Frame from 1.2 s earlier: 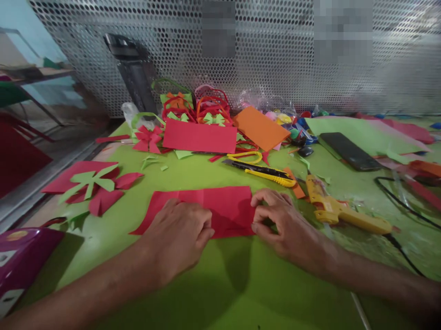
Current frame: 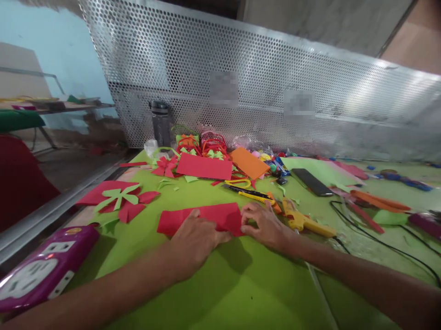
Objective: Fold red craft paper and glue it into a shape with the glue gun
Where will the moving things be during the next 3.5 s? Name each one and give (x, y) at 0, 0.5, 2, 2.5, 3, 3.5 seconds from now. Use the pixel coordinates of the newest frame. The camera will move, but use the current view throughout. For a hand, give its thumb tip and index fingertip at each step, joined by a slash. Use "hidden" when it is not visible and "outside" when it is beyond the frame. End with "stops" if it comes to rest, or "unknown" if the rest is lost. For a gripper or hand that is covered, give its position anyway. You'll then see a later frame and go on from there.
left hand: (209, 236)/(232, 239) (211, 235)/(219, 246) (206, 234)/(212, 247) (199, 235)/(208, 243) stops
right hand: (244, 227)/(246, 230) (245, 231)/(238, 236) (231, 229)/(234, 232) (224, 236)/(232, 236) (216, 243)/(227, 235) (229, 238)/(239, 232)

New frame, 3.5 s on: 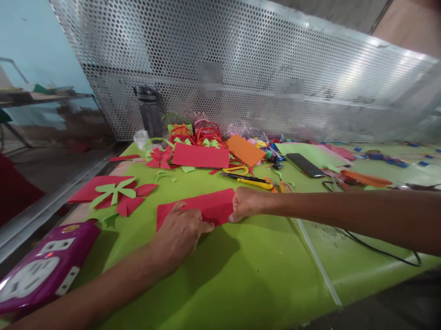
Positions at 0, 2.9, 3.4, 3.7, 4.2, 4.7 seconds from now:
red folded craft paper: (201, 210) (202, 210) (201, 210) (206, 209) (216, 208) (218, 210)
right hand: (232, 222)/(240, 216) (248, 208)/(256, 208) (233, 221)/(241, 219) (256, 206)/(262, 209) (232, 222)/(230, 224) (226, 221)/(230, 225)

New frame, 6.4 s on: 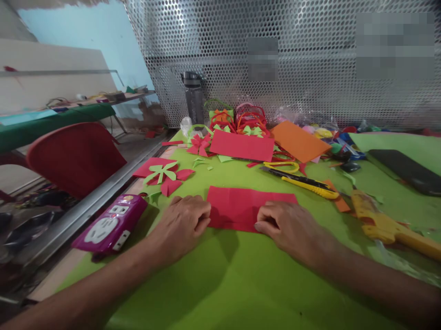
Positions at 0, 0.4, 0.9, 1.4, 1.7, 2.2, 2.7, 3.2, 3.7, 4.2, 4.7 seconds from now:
left hand: (204, 216)/(202, 226) (201, 227)/(220, 232) (236, 238)/(214, 250) (253, 233)/(225, 236) (240, 230)/(216, 240) (199, 229)/(179, 244) (263, 238)/(244, 241) (256, 221)/(236, 220) (231, 214)/(217, 212) (204, 200)/(191, 198) (253, 226)/(239, 221)
right hand: (259, 223)/(265, 232) (259, 223)/(264, 229) (258, 222)/(260, 226) (260, 225)/(258, 226) (261, 225)/(261, 229) (263, 228)/(266, 233) (264, 225)/(265, 229) (271, 225)/(273, 226) (270, 225)/(277, 228) (270, 224)/(276, 227) (271, 223)/(274, 226)

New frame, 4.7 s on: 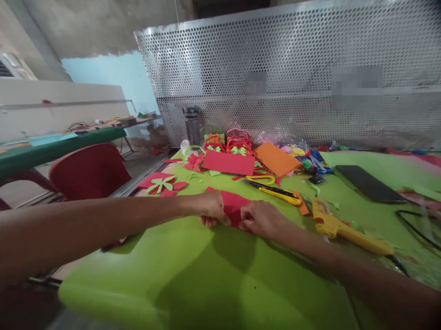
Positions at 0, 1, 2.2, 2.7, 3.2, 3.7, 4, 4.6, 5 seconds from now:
red folded craft paper: (233, 208) (227, 208) (228, 208) (222, 210) stops
right hand: (247, 225)/(249, 228) (246, 226)/(250, 228) (246, 226)/(252, 229) (241, 222)/(245, 224) (239, 209)/(240, 212) (228, 222)/(234, 221) (249, 220)/(256, 220) (227, 222)/(236, 225) (236, 223)/(245, 225)

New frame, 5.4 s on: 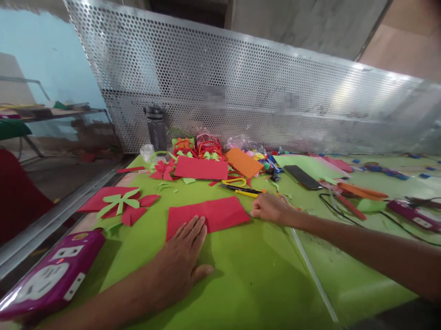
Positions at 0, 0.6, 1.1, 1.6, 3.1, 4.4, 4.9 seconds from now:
red folded craft paper: (207, 216) (201, 214) (201, 224) (211, 219) (211, 212) stops
left hand: (209, 268)/(209, 227) (180, 230)/(200, 225) (228, 287)/(219, 256) (231, 298)/(219, 256) (225, 306)/(224, 247) (223, 300)/(223, 242) (222, 300)/(223, 242)
right hand: (250, 216)/(260, 221) (242, 224)/(234, 223) (238, 254)/(235, 258) (233, 250)/(232, 257) (229, 230)/(238, 237) stops

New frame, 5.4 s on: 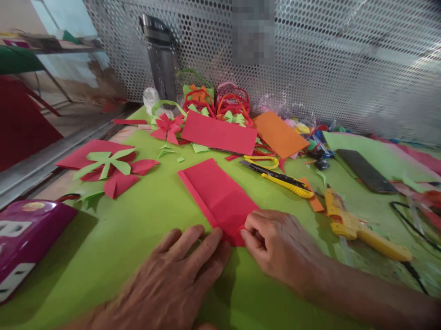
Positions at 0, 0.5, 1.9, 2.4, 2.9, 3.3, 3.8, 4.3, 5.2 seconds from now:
left hand: outside/(233, 253) outside/(235, 250) outside/(244, 251) (272, 329)/(244, 244) (260, 316)/(240, 246) (259, 311)/(238, 242) (243, 297)/(229, 260) (253, 300)/(232, 250) (242, 288)/(231, 247)
right hand: (249, 231)/(259, 244) (255, 231)/(250, 242) (271, 207)/(260, 210) (249, 234)/(250, 231) (257, 232)/(265, 230) (263, 219)/(266, 224) (242, 234)/(250, 236) (243, 220)/(254, 219) (244, 215)/(257, 211)

